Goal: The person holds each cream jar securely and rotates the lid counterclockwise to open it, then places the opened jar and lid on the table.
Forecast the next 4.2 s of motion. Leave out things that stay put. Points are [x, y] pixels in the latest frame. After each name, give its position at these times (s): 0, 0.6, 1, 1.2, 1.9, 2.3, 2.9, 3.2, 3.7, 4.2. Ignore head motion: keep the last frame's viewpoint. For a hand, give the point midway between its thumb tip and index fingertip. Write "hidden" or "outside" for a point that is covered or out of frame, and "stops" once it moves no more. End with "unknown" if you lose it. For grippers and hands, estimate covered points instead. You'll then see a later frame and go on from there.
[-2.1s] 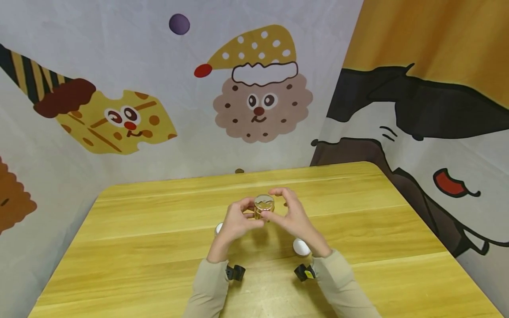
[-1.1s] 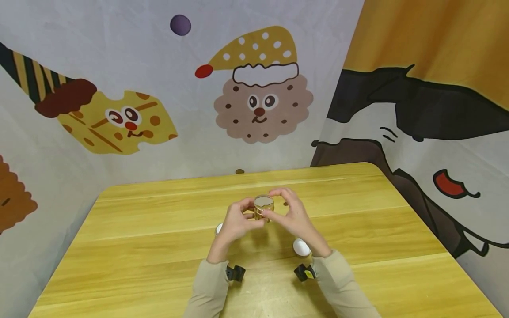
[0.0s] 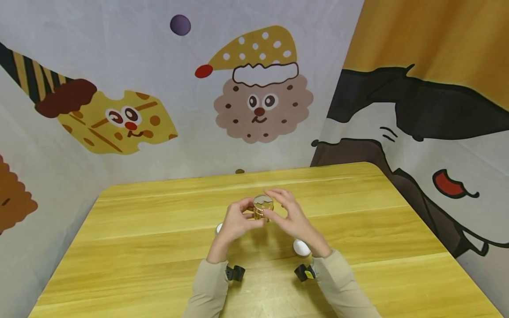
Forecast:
gold jar lid with white lining: [263, 202] [264, 203] [265, 203] [265, 203] [264, 204] [264, 204] [264, 203] [266, 201] [270, 201] [276, 201]
right hand: [266, 202] [266, 205] [265, 203] [265, 206] [264, 206] [264, 205] [265, 204] [267, 203] [270, 202] [277, 202]

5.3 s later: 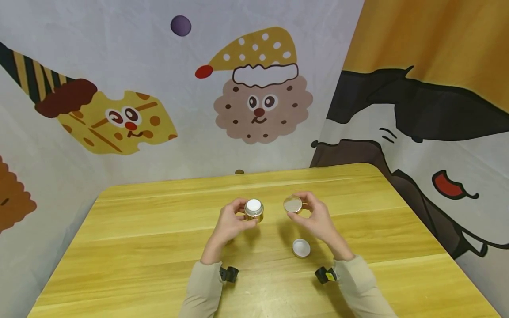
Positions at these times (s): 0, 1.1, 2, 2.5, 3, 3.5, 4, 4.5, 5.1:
gold jar lid with white lining: [293, 205] [295, 205] [291, 207] [289, 211] [289, 216] [287, 219] [288, 222] stops
right hand: [293, 206] [293, 205] [290, 208] [287, 212] [286, 217] [285, 222] [286, 224] stops

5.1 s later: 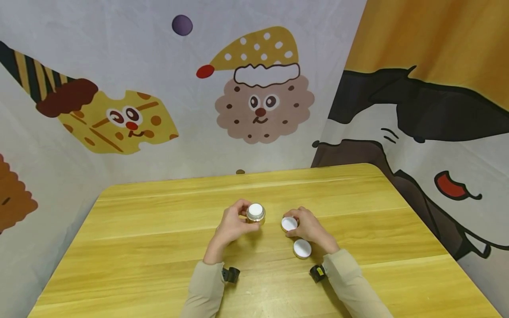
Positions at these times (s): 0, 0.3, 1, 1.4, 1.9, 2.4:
gold cream jar: [255, 215] [256, 219] [258, 224] [258, 226] stops
left hand: [258, 218] [258, 222] [260, 228] [260, 232] stops

